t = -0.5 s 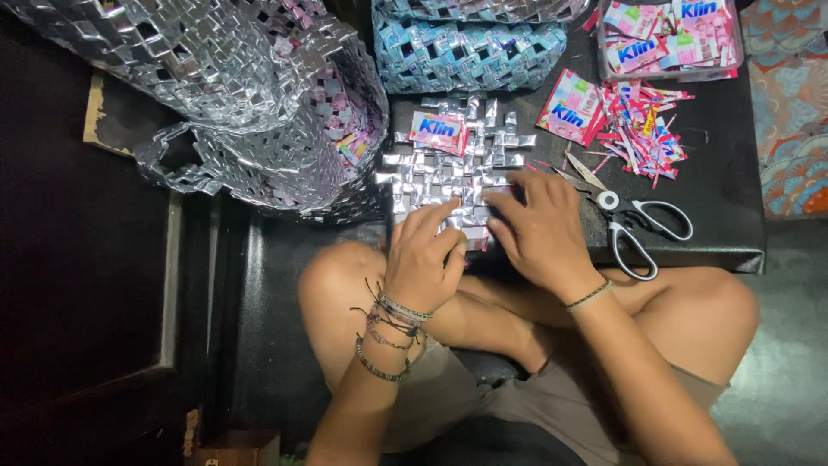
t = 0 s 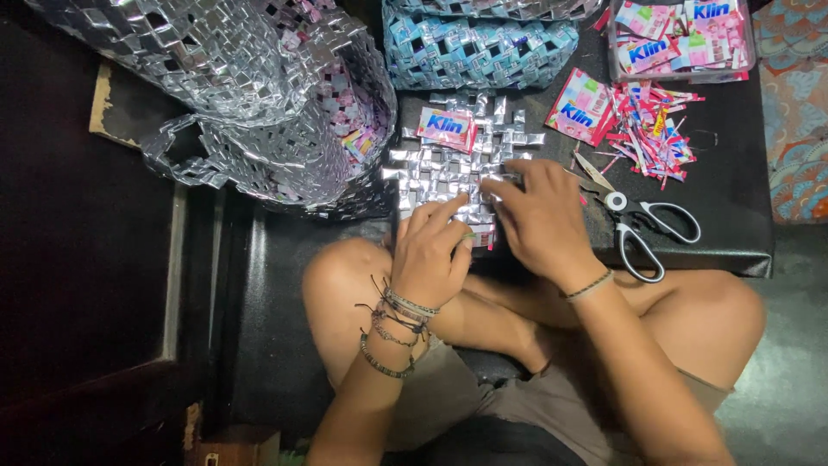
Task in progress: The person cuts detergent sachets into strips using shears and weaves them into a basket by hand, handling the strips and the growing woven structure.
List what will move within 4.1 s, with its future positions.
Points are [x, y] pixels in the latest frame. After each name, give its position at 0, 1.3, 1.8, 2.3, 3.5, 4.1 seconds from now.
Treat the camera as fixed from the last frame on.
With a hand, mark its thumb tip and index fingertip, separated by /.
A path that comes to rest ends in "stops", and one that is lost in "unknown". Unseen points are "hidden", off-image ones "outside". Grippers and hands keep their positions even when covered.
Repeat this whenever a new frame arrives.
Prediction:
folded sachet strip: [479, 234] [474, 220] [467, 218] [469, 222] [463, 213] [465, 213]
left hand: [468, 236]/[467, 239] [456, 222]/[466, 221] [448, 218]/[461, 205] [454, 220]/[465, 222] [442, 213]/[458, 212] [444, 214]/[460, 210]
right hand: [497, 203]/[483, 183] [500, 261]/[490, 226] [503, 272]/[510, 215] [509, 244]/[520, 192] [512, 253]/[517, 213] [548, 253]/[550, 228]

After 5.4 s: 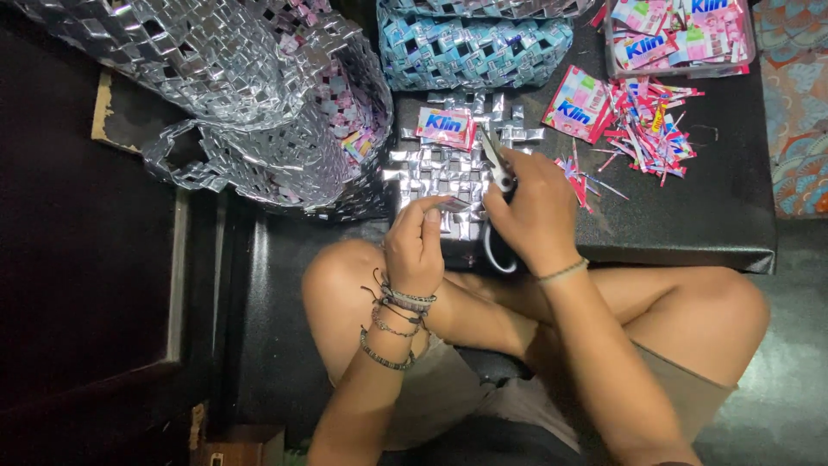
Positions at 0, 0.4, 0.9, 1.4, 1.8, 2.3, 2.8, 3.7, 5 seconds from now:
scissors with black and white handles: [501, 185] [497, 179] [497, 179] [497, 179] [497, 179] [497, 179] [497, 179] [507, 182] [594, 197]
small bunch of pink sachet trimmings: [573, 179] [581, 167] [590, 154] [613, 156] hidden hidden hidden hidden hidden
folded sachet strip: [454, 203] [454, 207] [459, 207] [470, 208] [472, 211] [469, 211] [472, 210] [471, 208] [460, 211]
left hand: [430, 207]/[449, 199] [434, 208]/[454, 201] [438, 209]/[458, 202] [447, 213]/[467, 204] [449, 215]/[469, 205] [446, 214]/[466, 205] [447, 214]/[469, 205] [445, 211]/[462, 208] [451, 210]/[457, 207]
right hand: [494, 188]/[502, 156] [524, 186]/[524, 165] [554, 215]/[565, 169] [560, 225]/[560, 189] [573, 216]/[577, 182] [542, 234]/[541, 200] [562, 206]/[561, 176] [527, 222]/[541, 188] [583, 261]/[584, 253]

